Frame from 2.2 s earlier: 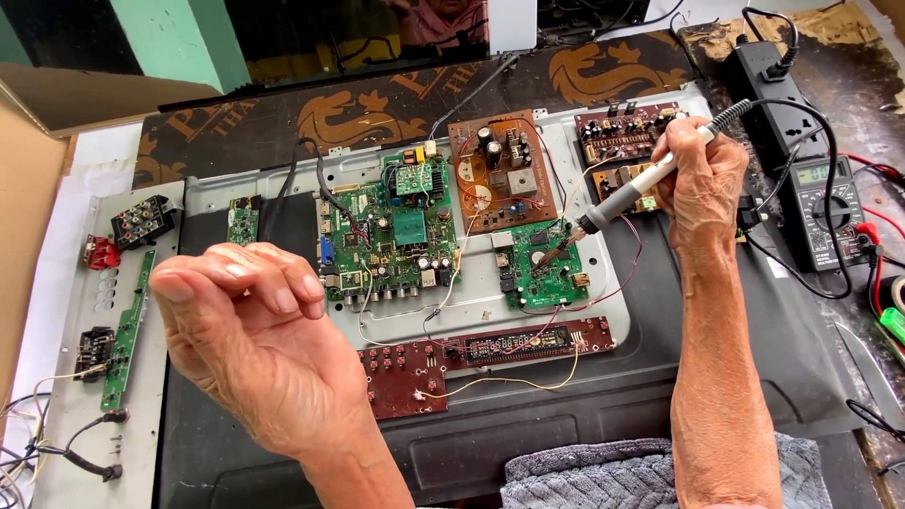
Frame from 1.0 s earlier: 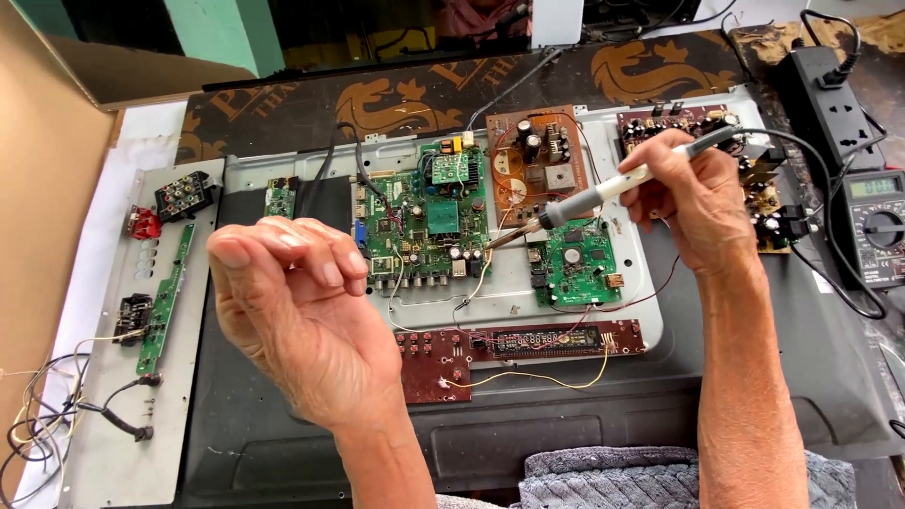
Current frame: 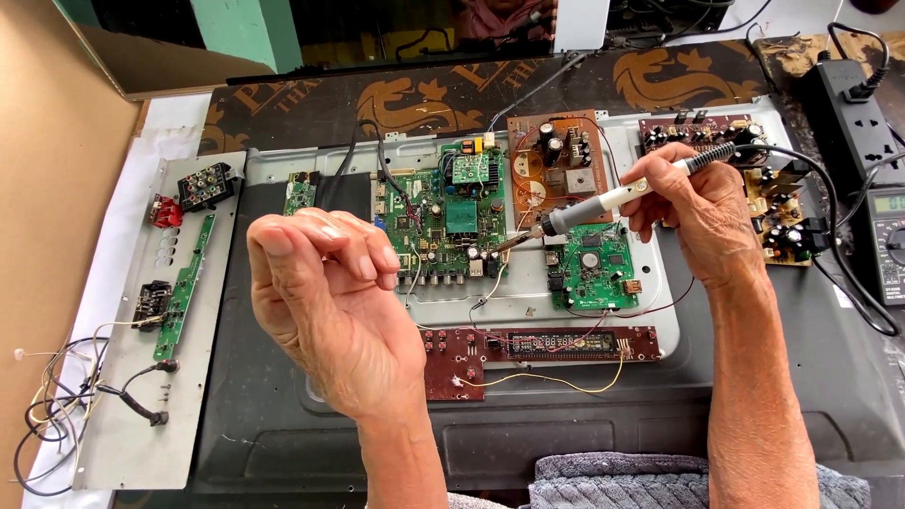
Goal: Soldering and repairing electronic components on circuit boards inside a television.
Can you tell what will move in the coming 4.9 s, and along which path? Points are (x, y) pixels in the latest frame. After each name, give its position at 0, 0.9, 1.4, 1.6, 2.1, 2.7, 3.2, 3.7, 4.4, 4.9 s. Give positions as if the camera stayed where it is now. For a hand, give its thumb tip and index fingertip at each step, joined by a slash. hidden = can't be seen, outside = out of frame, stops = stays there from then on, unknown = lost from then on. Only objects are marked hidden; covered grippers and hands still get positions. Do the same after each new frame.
grey and white soldering iron: (615, 198) (616, 189) (617, 184) (612, 186) (612, 184) (622, 179) (626, 163) (622, 163) (615, 161) (583, 169)
left hand: (270, 238)/(339, 259) (274, 237)/(336, 257) (274, 238)/(341, 259) (279, 235)/(343, 257) (270, 236)/(338, 258) (269, 236)/(335, 258) (264, 237)/(333, 259) (259, 239)/(329, 261) (261, 237)/(323, 260) (252, 244)/(315, 261)
right hand: (641, 161)/(628, 193) (649, 152)/(629, 182) (651, 151)/(633, 179) (645, 152)/(626, 179) (644, 151)/(626, 178) (660, 145)/(638, 172) (668, 141)/(645, 158) (665, 144)/(641, 158) (653, 148)/(632, 156) (616, 168)/(594, 162)

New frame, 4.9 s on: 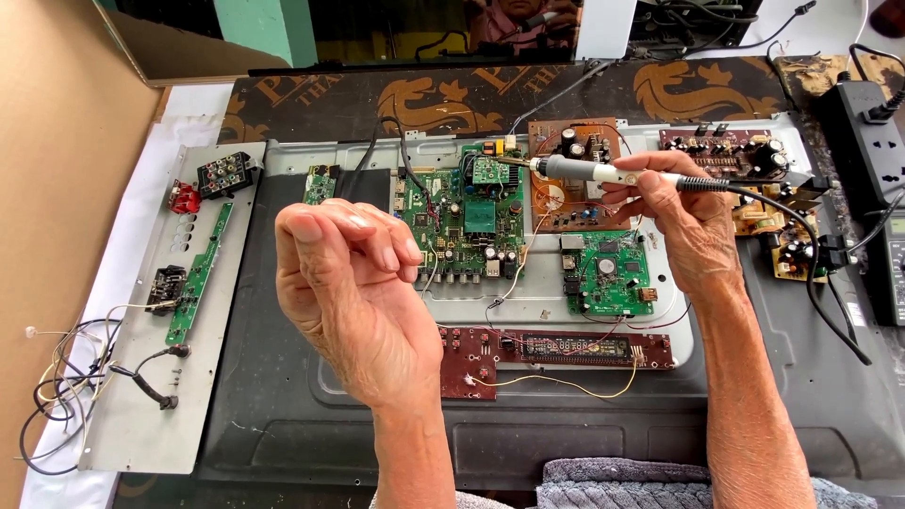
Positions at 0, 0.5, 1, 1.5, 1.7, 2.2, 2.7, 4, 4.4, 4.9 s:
left hand: (306, 226)/(360, 248) (287, 224)/(351, 246) (267, 230)/(335, 249) (256, 231)/(326, 251) (255, 230)/(326, 249) (257, 230)/(327, 250) (260, 230)/(330, 250) (268, 230)/(336, 245) stops

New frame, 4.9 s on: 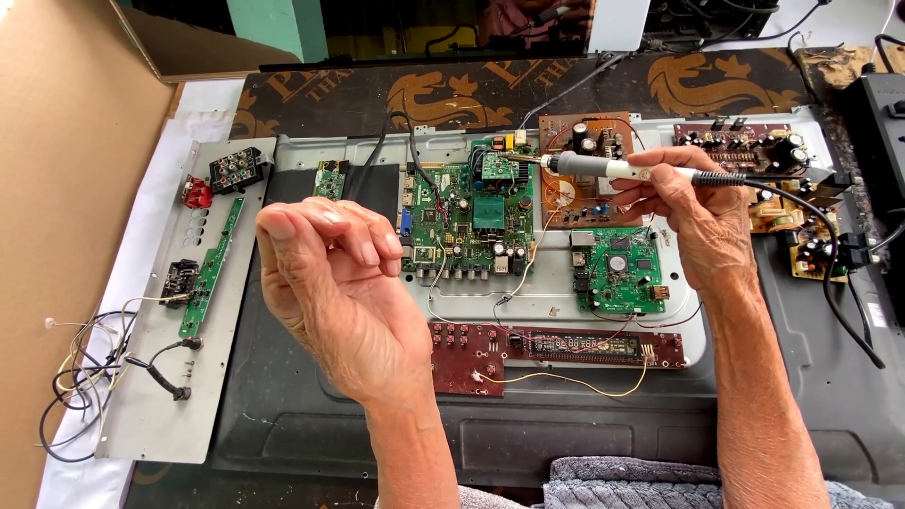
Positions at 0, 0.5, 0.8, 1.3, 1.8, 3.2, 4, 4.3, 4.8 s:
grey and white soldering iron: (622, 170) (622, 170) (627, 168) (610, 199) (579, 216) outside outside (902, 163) (898, 163)
left hand: (277, 221)/(342, 241) (271, 224)/(341, 244) (275, 222)/(341, 242) (274, 222)/(341, 238) (256, 224)/(322, 240) (587, 246)/(582, 251) (588, 268)/(575, 268) (592, 283)/(585, 269) (590, 300)/(579, 280)
right hand: (653, 165)/(633, 165) (654, 163)/(632, 164) (663, 161)/(641, 163) (650, 179)/(622, 190) (617, 204)/(588, 210) outside outside outside outside

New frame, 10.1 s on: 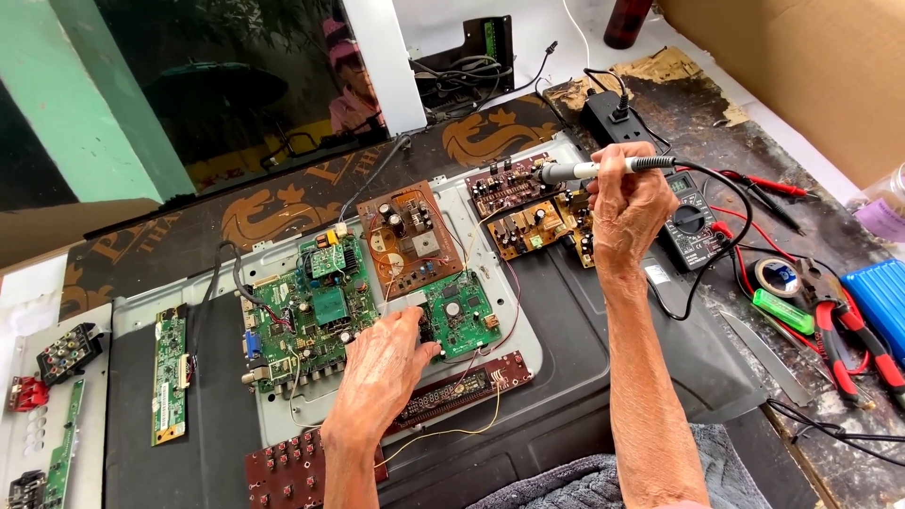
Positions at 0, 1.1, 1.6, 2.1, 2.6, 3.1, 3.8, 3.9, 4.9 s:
grey and white soldering iron: (587, 170) (590, 169) (601, 168) (600, 172) (592, 171) (584, 175) (573, 177) (571, 176) (562, 179)
right hand: (617, 148)/(596, 163) (619, 149)/(600, 163) (634, 148)/(613, 162) (635, 150)/(616, 165) (627, 151)/(608, 168) (618, 151)/(598, 166) (605, 154)/(585, 167) (604, 155)/(584, 168) (589, 161)/(574, 170)

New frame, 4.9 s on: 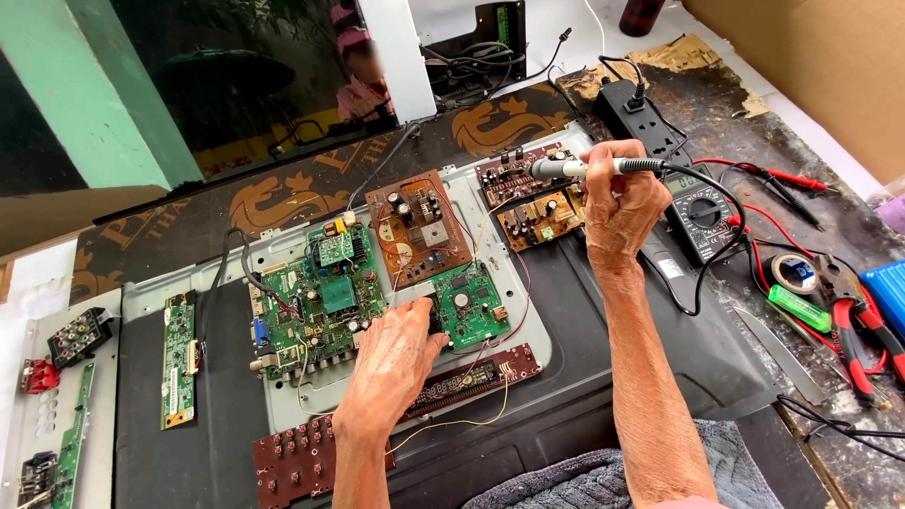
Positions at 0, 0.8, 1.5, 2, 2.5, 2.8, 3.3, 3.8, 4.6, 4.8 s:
grey and white soldering iron: (575, 168) (571, 169) (595, 171) (602, 171) (604, 169) (594, 164) (572, 165) (565, 168) (618, 155) (625, 155)
right hand: (604, 150)/(588, 159) (602, 149)/(584, 162) (633, 145)/(611, 166) (641, 144)/(622, 163) (642, 144)/(619, 163) (633, 139)/(611, 155) (604, 141)/(586, 157) (594, 148)/(577, 163) (654, 140)/(633, 155) (662, 140)/(639, 155)

